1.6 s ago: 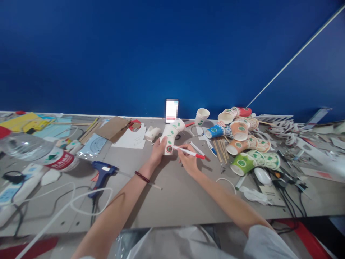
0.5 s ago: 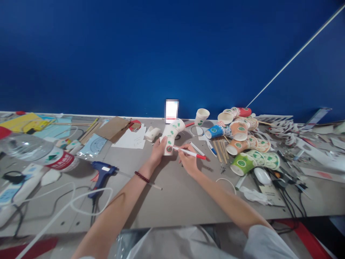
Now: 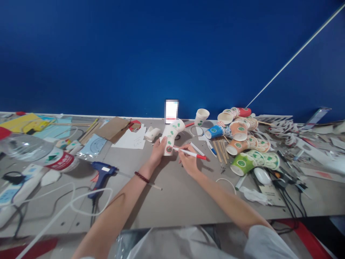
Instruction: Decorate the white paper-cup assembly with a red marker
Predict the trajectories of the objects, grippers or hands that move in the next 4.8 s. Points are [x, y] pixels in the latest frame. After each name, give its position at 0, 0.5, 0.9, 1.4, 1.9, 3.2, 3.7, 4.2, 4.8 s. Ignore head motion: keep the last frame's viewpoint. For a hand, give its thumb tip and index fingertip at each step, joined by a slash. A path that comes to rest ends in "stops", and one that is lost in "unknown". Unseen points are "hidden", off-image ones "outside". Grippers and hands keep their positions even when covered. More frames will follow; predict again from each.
right hand: [177, 148]/[182, 151] [177, 149]/[181, 151] [177, 149]/[181, 152] [177, 149]/[181, 152] [176, 149]/[181, 153] [176, 150]/[180, 154] [176, 150]/[179, 154] [173, 152]/[175, 153] [174, 153]/[175, 153]

